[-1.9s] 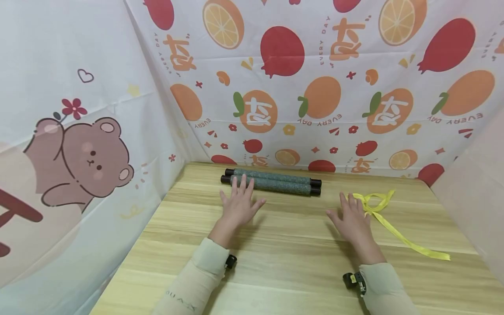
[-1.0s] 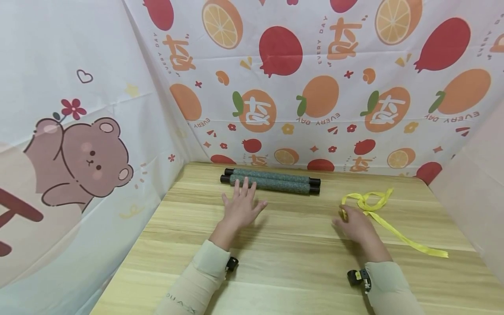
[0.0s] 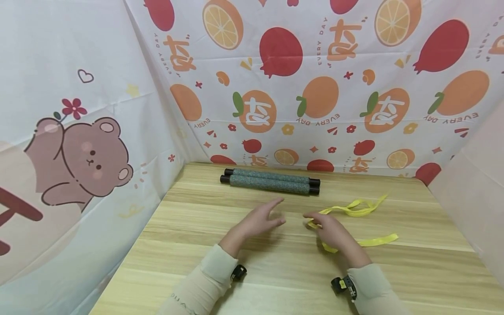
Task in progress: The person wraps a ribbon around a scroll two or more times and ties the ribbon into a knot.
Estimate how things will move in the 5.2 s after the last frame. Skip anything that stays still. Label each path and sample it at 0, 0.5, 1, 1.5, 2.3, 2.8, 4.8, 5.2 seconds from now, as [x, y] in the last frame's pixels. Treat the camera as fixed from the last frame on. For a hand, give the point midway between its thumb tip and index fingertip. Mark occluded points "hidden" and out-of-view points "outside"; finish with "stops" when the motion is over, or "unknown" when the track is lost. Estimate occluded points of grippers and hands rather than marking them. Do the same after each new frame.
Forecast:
yellow ribbon: [339, 209] [324, 219] [327, 222] [302, 233] [284, 225] [290, 220] [295, 225] [296, 225]
left hand: [272, 209] [290, 231] [291, 232] [277, 236] [233, 222] [206, 212] [154, 200] [162, 206]
right hand: [297, 223] [277, 237] [281, 234] [282, 234] [315, 239] [351, 236] [409, 234] [416, 241]

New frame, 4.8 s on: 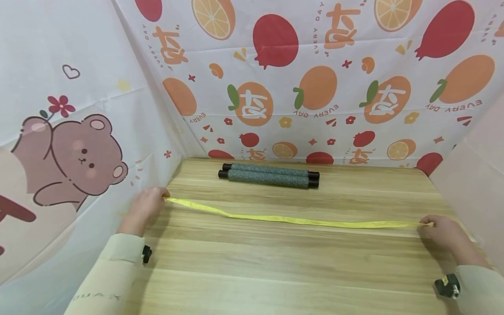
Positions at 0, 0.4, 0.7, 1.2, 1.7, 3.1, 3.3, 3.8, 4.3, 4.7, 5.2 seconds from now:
yellow ribbon: [293, 220] [294, 220] [295, 221] [293, 220] [291, 220] [288, 201] [289, 210] [292, 225] [296, 228] [294, 225] [291, 225]
left hand: [151, 198] [159, 203] [175, 202] [195, 211] [209, 215] [235, 218] [229, 218] [207, 228] [182, 214] [170, 206] [220, 217]
right hand: [410, 227] [416, 234] [403, 232] [369, 230] [340, 227] [305, 221] [315, 223] [345, 231] [375, 237] [380, 238] [347, 234]

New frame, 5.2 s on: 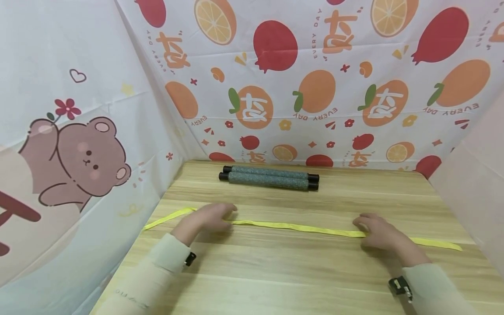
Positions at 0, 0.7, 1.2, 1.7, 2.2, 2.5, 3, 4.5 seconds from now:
left hand: [221, 218] [257, 231] [257, 232] [257, 231] [255, 234] [255, 234] [254, 235] [258, 217]
right hand: [346, 235] [289, 226] [286, 225] [285, 223] [284, 205] [282, 186] [282, 184] [278, 196]

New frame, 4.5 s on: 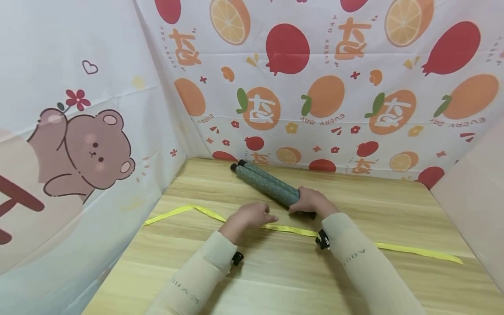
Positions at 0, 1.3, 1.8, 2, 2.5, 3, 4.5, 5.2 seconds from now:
green scroll with dark ends: [273, 187] [269, 194] [273, 199] [273, 198] [273, 197] [273, 195] [275, 198] [275, 199]
left hand: [260, 218] [256, 178] [261, 181] [263, 181] [263, 181] [263, 180] [266, 182] [267, 183]
right hand: [281, 199] [274, 219] [281, 219] [283, 219] [287, 218] [278, 235] [281, 240] [278, 242]

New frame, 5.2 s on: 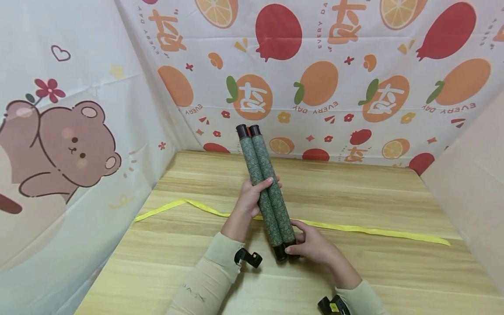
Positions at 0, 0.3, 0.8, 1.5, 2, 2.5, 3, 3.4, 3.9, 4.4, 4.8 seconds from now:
green scroll with dark ends: [269, 192] [271, 194] [283, 200] [283, 201] [276, 211] [278, 220] [289, 223] stops
left hand: [260, 175] [262, 176] [275, 184] [276, 184] [259, 175] [263, 178] [280, 196] [279, 200] [276, 198] stops
right hand: [272, 235] [270, 230] [268, 224] [268, 224] [264, 236] [263, 232] [271, 223] [277, 218] [285, 211] [284, 215] [284, 215]

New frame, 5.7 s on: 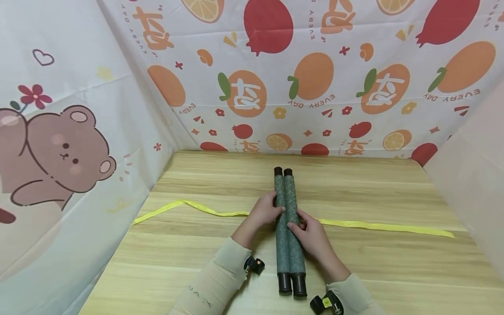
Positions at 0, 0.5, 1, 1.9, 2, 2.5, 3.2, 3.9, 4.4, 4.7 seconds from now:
left hand: [270, 201] [269, 200] [258, 190] [231, 160] [230, 159] [232, 176] [246, 213] [243, 206] [245, 183] [248, 180]
right hand: [280, 216] [280, 216] [289, 203] [311, 168] [312, 168] [310, 177] [302, 224] [304, 214] [307, 189] [311, 186]

